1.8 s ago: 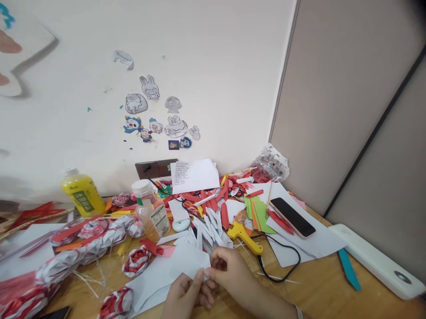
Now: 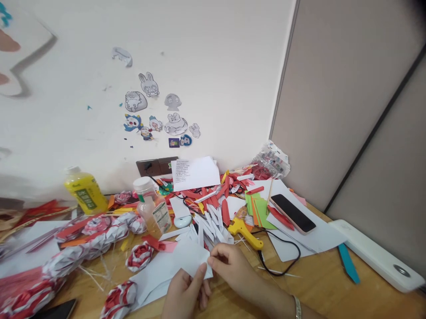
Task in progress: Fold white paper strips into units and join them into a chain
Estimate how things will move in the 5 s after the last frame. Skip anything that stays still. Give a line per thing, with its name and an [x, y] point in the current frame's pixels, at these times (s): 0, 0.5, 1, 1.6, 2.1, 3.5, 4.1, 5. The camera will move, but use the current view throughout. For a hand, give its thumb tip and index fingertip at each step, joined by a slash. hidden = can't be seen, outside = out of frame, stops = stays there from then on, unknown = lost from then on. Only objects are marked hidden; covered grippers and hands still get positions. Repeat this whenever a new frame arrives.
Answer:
white paper strip: [192, 258] [193, 259] [188, 258] [193, 260] [196, 264] [198, 246] [201, 246] [204, 248]
left hand: [210, 261]/[212, 297] [211, 262]/[212, 301] [206, 259]/[206, 295] [211, 262]/[207, 306] [192, 255]/[205, 276] [200, 258]/[197, 253] [205, 258]/[204, 265] [212, 263]/[212, 275]
right hand: [210, 260]/[212, 269] [210, 258]/[218, 274] [206, 267]/[213, 283] [210, 264]/[223, 277] [213, 254]/[215, 263] [211, 263]/[203, 262] [208, 266]/[205, 270] [213, 260]/[210, 263]

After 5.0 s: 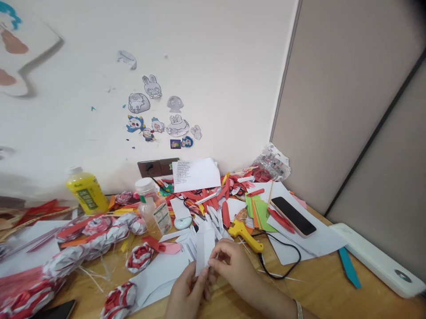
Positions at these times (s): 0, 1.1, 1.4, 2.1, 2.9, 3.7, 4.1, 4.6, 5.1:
white paper strip: [205, 249] [204, 253] [204, 252] [206, 253] [205, 251] [213, 287] stops
left hand: [212, 265]/[213, 276] [212, 267]/[213, 280] [213, 268]/[214, 281] [214, 269]/[214, 287] [207, 267]/[208, 278] [206, 264]/[205, 273] [205, 263]/[205, 277] [204, 262]/[205, 275] [206, 263]/[207, 273]
right hand: [213, 262]/[211, 264] [211, 264]/[207, 262] [212, 265]/[208, 262] [212, 266]/[208, 264] [215, 256]/[211, 250] [210, 266]/[205, 268] [212, 262]/[203, 258] [212, 265]/[199, 266] [210, 263]/[207, 268]

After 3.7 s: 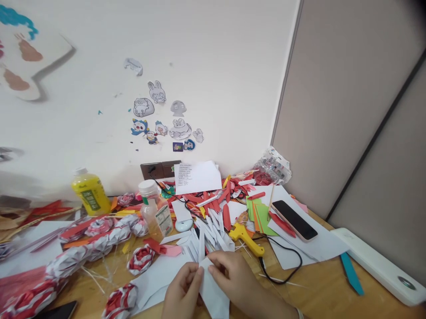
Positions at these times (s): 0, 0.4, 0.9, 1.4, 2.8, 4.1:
white paper strip: [214, 291] [215, 290] [216, 291] [216, 289] [219, 292] [206, 262]
left hand: [206, 267]/[206, 276] [206, 266]/[205, 280] [205, 265]/[206, 278] [207, 266]/[208, 276] [210, 270]/[209, 281] [198, 261]/[197, 255]
right hand: [211, 269]/[205, 271] [212, 265]/[204, 261] [212, 268]/[200, 269] [211, 266]/[207, 271] [211, 270]/[210, 273] [215, 252]/[211, 249]

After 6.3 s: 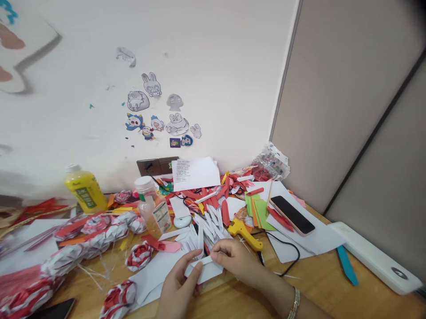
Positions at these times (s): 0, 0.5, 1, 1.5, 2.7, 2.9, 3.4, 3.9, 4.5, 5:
white paper strip: [206, 269] [206, 270] [211, 273] [212, 273] [221, 292] [217, 285] [202, 254] [205, 253] [206, 258] [206, 257]
left hand: [204, 261]/[202, 253] [206, 261]/[207, 257] [209, 266]/[209, 264] [210, 263]/[211, 263] [218, 278]/[216, 294] [218, 274]/[214, 290] [200, 258]/[200, 265] [201, 256]/[199, 245] stops
right hand: [213, 255]/[210, 261] [214, 258]/[211, 262] [211, 262]/[209, 265] [213, 261]/[209, 264] [219, 264]/[215, 254] [215, 256]/[210, 250] [213, 265]/[210, 268] [217, 248]/[208, 244] [215, 249]/[206, 249] [215, 252]/[205, 244]

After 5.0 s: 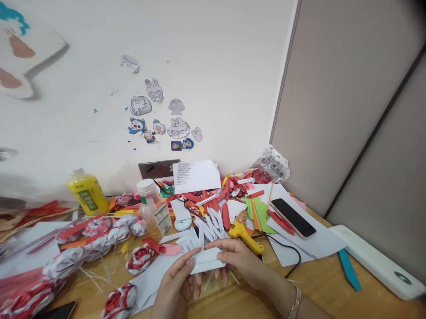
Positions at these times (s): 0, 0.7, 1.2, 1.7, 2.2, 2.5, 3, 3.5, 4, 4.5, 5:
white paper strip: [207, 260] [209, 270] [206, 270] [208, 268] [207, 269] [207, 269] [208, 268] [210, 276] [211, 274] [210, 266] [207, 268]
left hand: [199, 259]/[202, 249] [205, 260]/[207, 271] [212, 266]/[210, 272] [209, 264]/[209, 267] [208, 262]/[209, 265] [207, 263]/[208, 266] [206, 262]/[208, 268] [211, 267]/[213, 277] [207, 263]/[208, 280] [202, 261]/[208, 259] [200, 259]/[199, 253]
right hand: [215, 254]/[205, 247] [216, 260]/[206, 263] [213, 265]/[209, 266] [214, 259]/[212, 266] [214, 264]/[211, 264] [215, 264]/[211, 265] [216, 262]/[212, 264] [210, 270]/[211, 277] [214, 265]/[211, 272] [218, 255]/[213, 262] [215, 259]/[210, 258]

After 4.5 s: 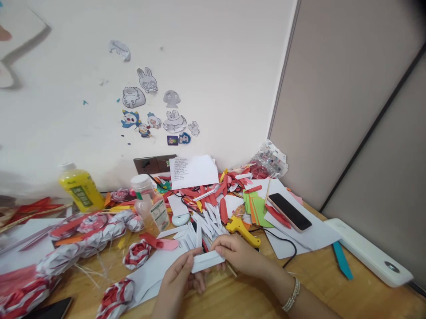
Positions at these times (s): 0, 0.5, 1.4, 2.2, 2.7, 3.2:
left hand: [199, 256]/[205, 254] [197, 255]/[196, 249] [199, 258]/[201, 262] [199, 256]/[201, 271] [190, 255]/[192, 281] [196, 255]/[200, 288]
right hand: [215, 249]/[211, 257] [212, 254]/[208, 253] [209, 263]/[205, 260] [207, 264]/[210, 273] [207, 262]/[221, 277] [207, 257]/[219, 276]

